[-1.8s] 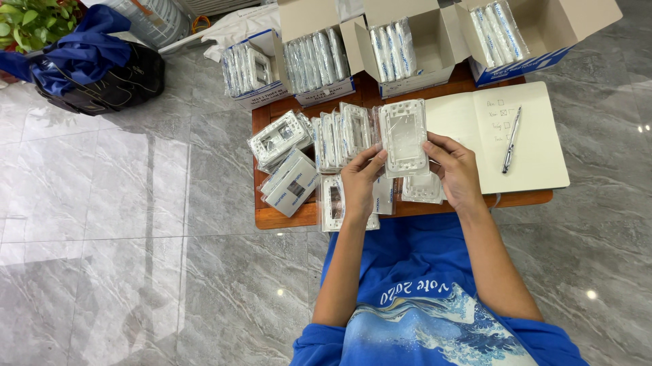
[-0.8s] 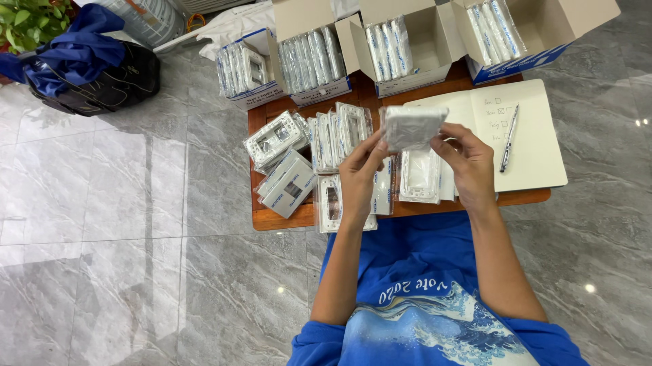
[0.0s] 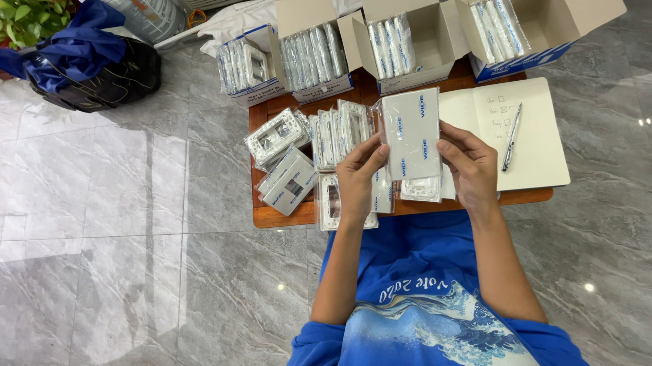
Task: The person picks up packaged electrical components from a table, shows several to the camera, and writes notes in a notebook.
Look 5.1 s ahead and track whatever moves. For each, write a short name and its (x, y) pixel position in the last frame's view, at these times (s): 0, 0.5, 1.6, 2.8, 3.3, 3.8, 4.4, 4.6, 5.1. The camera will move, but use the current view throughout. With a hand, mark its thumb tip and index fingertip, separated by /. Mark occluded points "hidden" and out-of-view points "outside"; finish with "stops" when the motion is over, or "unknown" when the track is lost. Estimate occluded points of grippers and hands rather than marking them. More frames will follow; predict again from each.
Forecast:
wrapped blank white wall plate: (412, 134) (404, 142) (411, 138) (407, 137) (402, 141) (400, 144) (406, 138) stops
left hand: (387, 147)/(382, 131) (385, 150)/(380, 141) (388, 150)/(385, 138) (394, 160)/(393, 137) (378, 156)/(375, 144) (381, 155)/(376, 147) (408, 161)/(384, 133) (421, 172)/(393, 129) (394, 153)/(402, 142)
right hand: (441, 143)/(441, 121) (425, 146)/(426, 132) (439, 142)/(439, 125) (414, 158)/(423, 135) (428, 146)/(429, 127) (422, 147)/(425, 129) (423, 145)/(431, 125) (417, 151)/(412, 142) (421, 152)/(422, 135)

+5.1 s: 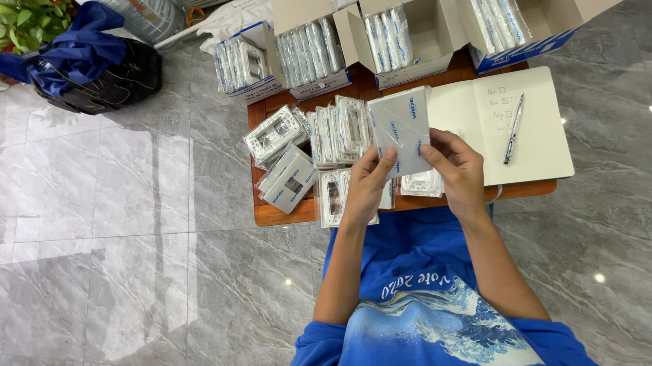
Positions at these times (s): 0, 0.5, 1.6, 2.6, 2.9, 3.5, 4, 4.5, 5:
wrapped blank white wall plate: (399, 131) (397, 134) (391, 128) (406, 142) (428, 121) outside (509, 8) (514, 12) (514, 12)
silver and black pen: (513, 129) (513, 129) (513, 129) (513, 129) (513, 129) (513, 129) (513, 129) (508, 128) (577, 106)
left hand: (392, 149)/(400, 137) (378, 146)/(384, 140) (390, 150)/(393, 126) (384, 150)/(388, 138) (406, 136)/(415, 124) (436, 167)/(441, 156) (435, 168)/(440, 156) (457, 180)/(464, 169) (459, 186)/(465, 175)
right hand: (419, 148)/(420, 130) (422, 144)/(419, 132) (397, 161)/(400, 142) (424, 144)/(427, 130) (415, 153)/(438, 117) outside (523, 23)/(531, 18) (502, 120)/(520, 104) (542, 102)/(535, 101)

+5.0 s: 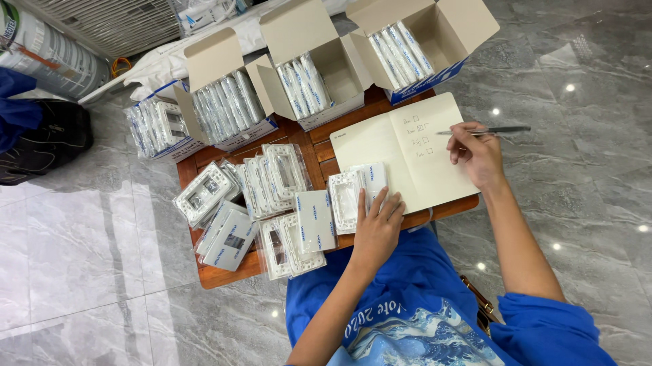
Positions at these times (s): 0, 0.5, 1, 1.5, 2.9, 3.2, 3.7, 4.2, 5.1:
silver and black pen: (485, 130) (472, 156) (466, 160) (468, 160) (426, 172) stops
wrapped white wall plate with rectangular opening: (285, 170) (285, 170) (285, 170) (285, 170) (285, 170) (289, 170) (284, 157) (316, 181) (307, 166)
left hand: (400, 216)/(404, 204) (401, 216)/(406, 206) (402, 217)/(406, 207) (400, 217)/(405, 207) (281, 200)/(275, 188) (291, 180)/(281, 171) (273, 175)/(257, 159) (303, 193)/(299, 185) (275, 178)/(284, 160)
right hand: (457, 128)/(452, 127) (441, 145)/(449, 155) (437, 149)/(447, 158) (443, 150)/(452, 159) (430, 143)/(413, 131) (316, 163)/(312, 147) (299, 152)/(302, 129) (333, 178)/(335, 162) (354, 165)/(334, 149)

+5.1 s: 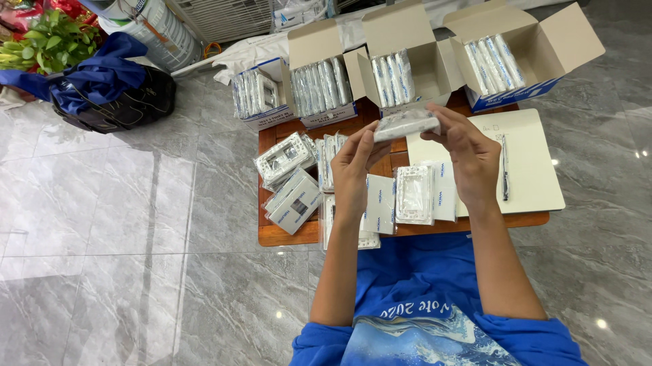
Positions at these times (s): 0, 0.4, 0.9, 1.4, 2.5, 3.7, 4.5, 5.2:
wrapped white wall plate with rectangular opening: (405, 124) (402, 142) (399, 160) (400, 162) (397, 170) (404, 166) (413, 161) (411, 168)
left hand: (369, 133)/(378, 122) (381, 154)/(369, 136) (383, 166)/(377, 156) (383, 168)/(378, 158) (398, 173)/(376, 143) (386, 173)/(379, 160) (414, 182)/(405, 151) (396, 174)/(385, 155)
right hand: (453, 128)/(433, 113) (432, 148)/(433, 127) (421, 163)/(422, 148) (422, 165)/(422, 150) (411, 179)/(404, 160) (426, 168)/(427, 150) (422, 177)/(416, 150) (442, 161)/(424, 155)

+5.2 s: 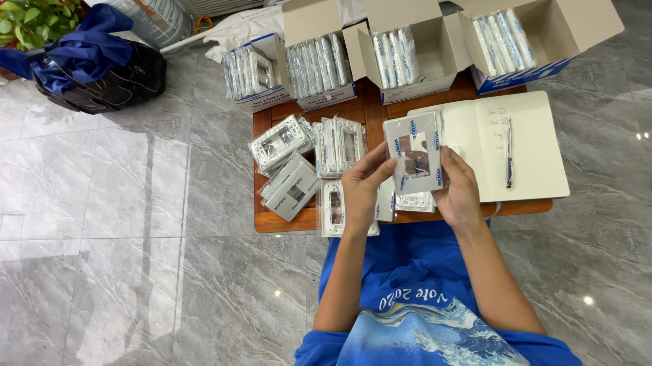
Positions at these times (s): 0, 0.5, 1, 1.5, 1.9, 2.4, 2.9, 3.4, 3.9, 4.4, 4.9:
wrapped white wall plate with rectangular opening: (415, 154) (411, 153) (408, 153) (542, 43) (531, 14) (517, 33) (523, 16) (427, 19) (408, 39) (412, 45) (416, 50)
left hand: (399, 160)/(388, 140) (391, 157)/(384, 147) (387, 157)/(382, 148) (416, 164)/(419, 154) (433, 180)/(441, 170) (432, 183)/(440, 174) (430, 184)/(437, 177) (427, 180)/(434, 171) (430, 181)/(438, 173) (433, 183)/(441, 175) (462, 197)/(471, 189)
right hand: (448, 146)/(429, 140) (439, 145)/(424, 143) (435, 146)/(421, 146) (565, 45)/(564, 30) (528, 26)/(537, 6) (515, 37)/(520, 34) (530, 24)/(533, 10) (438, 19)/outside (410, 52)/(410, 41) (405, 58)/(409, 48) (511, 136)/(511, 117)

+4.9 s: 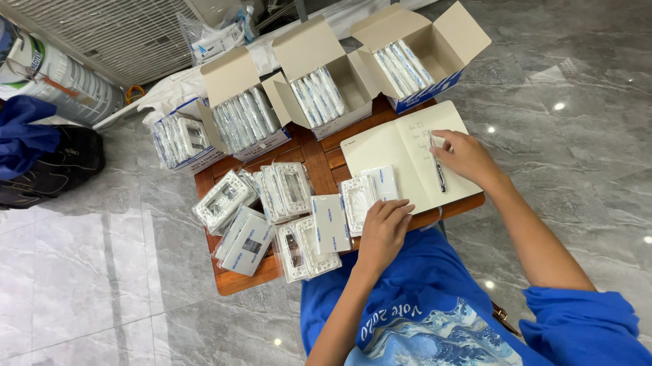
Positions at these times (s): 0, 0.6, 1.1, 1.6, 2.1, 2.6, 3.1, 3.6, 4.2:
silver and black pen: (437, 162) (494, 116) (475, 136) (468, 136) (467, 137) (470, 136) (450, 138) (411, 150) (411, 150)
left hand: (408, 216)/(414, 207) (416, 226)/(418, 215) (415, 225)/(417, 213) (414, 224)/(416, 212) (413, 223)/(415, 212) (413, 223)/(415, 212) (413, 224)/(415, 212) (397, 228)/(401, 216) (319, 247)/(319, 232)
right hand: (435, 150)/(431, 133) (466, 129)/(458, 119) (443, 140)/(447, 143) (439, 144)/(444, 148) (442, 144)/(446, 149) (444, 144)/(449, 149) (432, 135)/(432, 134) (412, 123)/(402, 111) (344, 83)/(338, 84)

